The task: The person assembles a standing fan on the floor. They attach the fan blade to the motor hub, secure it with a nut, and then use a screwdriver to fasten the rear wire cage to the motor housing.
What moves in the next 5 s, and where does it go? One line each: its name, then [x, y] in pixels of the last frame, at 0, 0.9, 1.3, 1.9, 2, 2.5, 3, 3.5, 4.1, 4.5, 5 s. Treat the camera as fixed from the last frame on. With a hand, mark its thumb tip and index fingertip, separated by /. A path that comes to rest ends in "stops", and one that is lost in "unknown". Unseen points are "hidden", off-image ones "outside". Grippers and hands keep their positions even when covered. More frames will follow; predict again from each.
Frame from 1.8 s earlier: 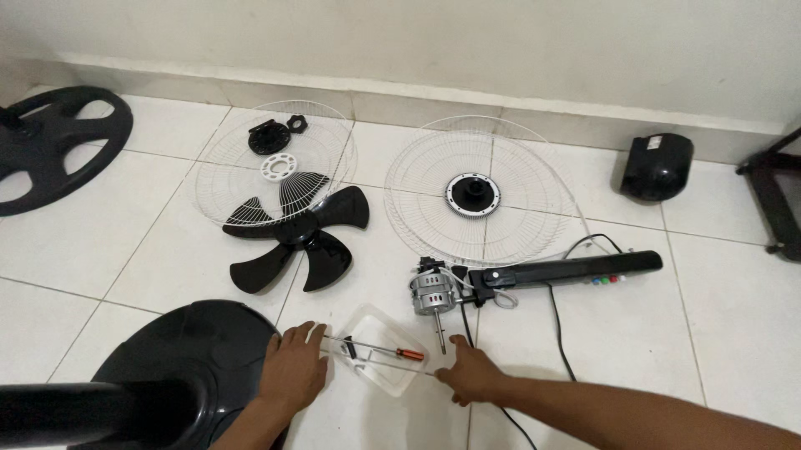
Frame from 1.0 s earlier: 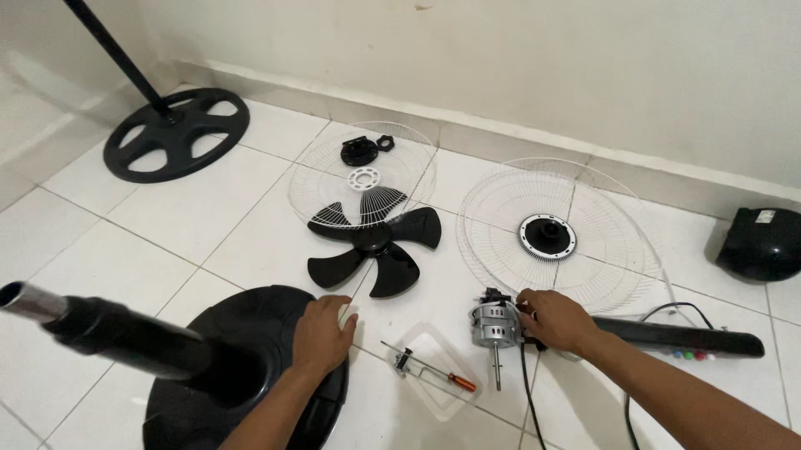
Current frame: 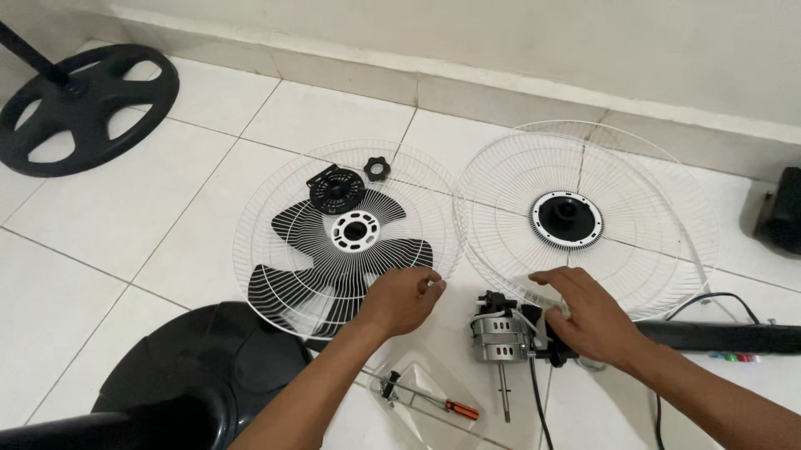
black round slotted motor cover plate: [337, 190] [327, 195] [347, 225] [377, 208] [416, 236] outside [541, 332] [524, 274] [512, 269] [551, 318] [589, 363]
fan motor with black control column: [613, 337] [613, 337] [613, 337] [613, 337] [613, 337] [613, 337] [612, 325] [614, 342] [627, 429] [634, 439] [636, 445]
white wire grille with white hub: [355, 231] [361, 262] stops
black star-shaped plastic nut: [377, 169] [361, 195] stops
left hand: [439, 285]/[436, 286] [370, 230]/[343, 191] [350, 225]/[335, 220] [367, 205]/[337, 178] [401, 223]/[398, 201] [526, 369]/[498, 360] [461, 278]/[453, 296] [452, 250]/[446, 265] [458, 276]/[461, 277] [501, 321]/[509, 318] [545, 368]/[541, 359]
right hand: [550, 313]/[533, 278] [548, 301]/[542, 280] [584, 351]/[557, 293] [644, 376]/[622, 328] [662, 392]/[636, 344] [639, 386]/[628, 344] [612, 386]/[600, 336] [591, 363]/[597, 327] [603, 412]/[602, 385] [610, 408]/[602, 389] [613, 410]/[603, 390]

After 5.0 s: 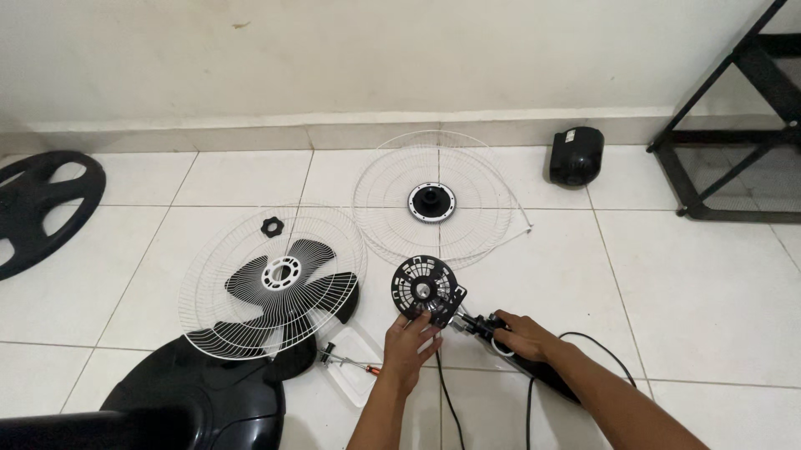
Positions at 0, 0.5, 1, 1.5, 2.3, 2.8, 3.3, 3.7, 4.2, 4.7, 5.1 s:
black round slotted motor cover plate: [424, 290] [440, 302] stops
clear plastic tray: [354, 365] [354, 365] [354, 365] [354, 365] [354, 365] [354, 365] [354, 365] [361, 375] [394, 381] stops
left hand: [426, 313]/[427, 310] [448, 322]/[445, 319] [446, 325]/[443, 329] [433, 310]/[418, 301] [432, 309]/[423, 306] [431, 310]/[425, 306] [417, 321]/[404, 313] [338, 379]/[323, 377] [375, 387]/[370, 367] [383, 360]/[379, 352] [383, 363]/[378, 360]
right hand: [497, 335]/[493, 325] [498, 336]/[496, 326] [498, 338]/[498, 324] [492, 332]/[489, 295] [457, 328]/[461, 279] [456, 327]/[464, 275] [444, 320]/[454, 287] stops

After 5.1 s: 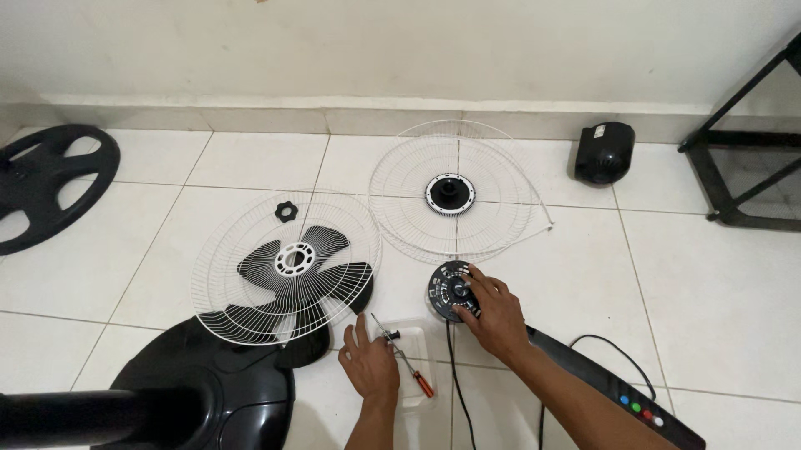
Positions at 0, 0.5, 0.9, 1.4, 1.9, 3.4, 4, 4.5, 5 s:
left hand: [391, 349]/[386, 346] [377, 335]/[372, 339] [443, 294]/[436, 282] [452, 277]/[451, 268] [452, 278]/[447, 264] [450, 286]/[452, 280] [456, 286]/[453, 279] stops
right hand: [456, 309]/[466, 276] [456, 308]/[467, 275] [455, 310]/[470, 269] [456, 311]/[470, 267] [457, 262]/[459, 267] [510, 257]/[508, 252] [488, 292]/[482, 283] [486, 298]/[483, 291] [481, 281]/[478, 275]

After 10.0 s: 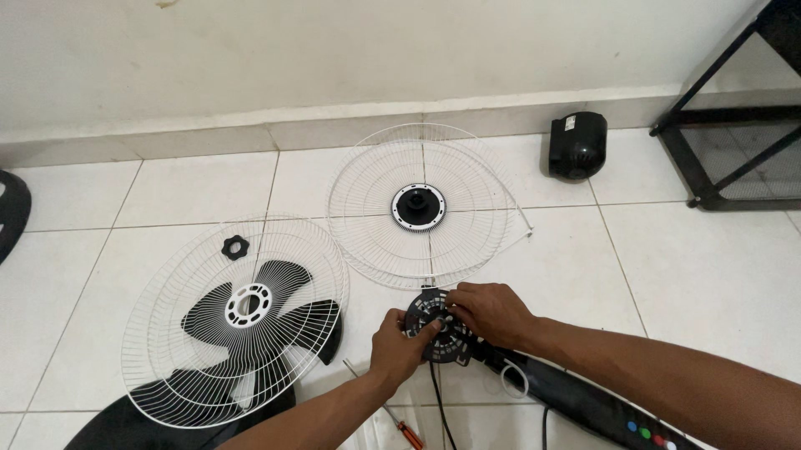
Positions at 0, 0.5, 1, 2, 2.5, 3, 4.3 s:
left hand: [438, 321]/[417, 326] [436, 321]/[415, 326] [434, 320]/[414, 323] [440, 327]/[416, 298] [445, 345]/[434, 301] [445, 346]/[434, 299] [439, 342]/[430, 295]
right hand: [452, 311]/[452, 304] [453, 307]/[452, 300] [458, 305]/[456, 294] [448, 312]/[450, 303] [448, 315]/[448, 300] [451, 311]/[448, 301] [466, 328]/[461, 296]

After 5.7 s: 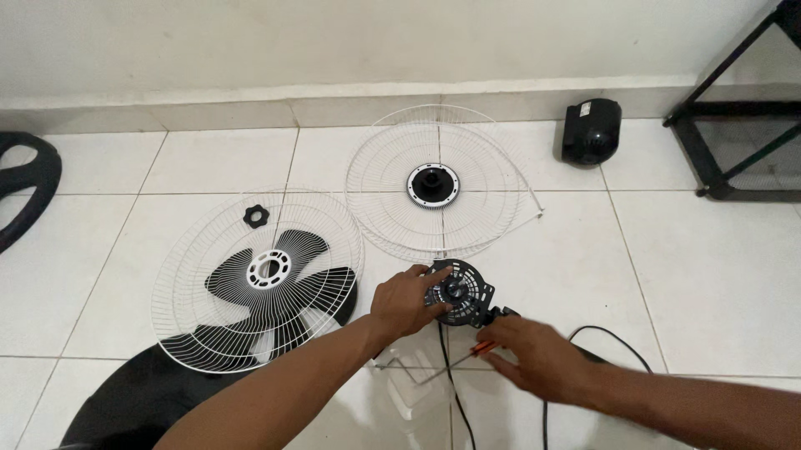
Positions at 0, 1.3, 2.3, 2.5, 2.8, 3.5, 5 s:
orange-handled screwdriver: [469, 355] [508, 246] [500, 251] [494, 244] [483, 241] [478, 241] [475, 250]
right hand: [484, 359]/[480, 341] [530, 248]/[519, 236] [513, 251]/[504, 237] [495, 243]/[509, 236] [476, 238]/[492, 226] [473, 235]/[483, 224] [477, 252]/[481, 244]

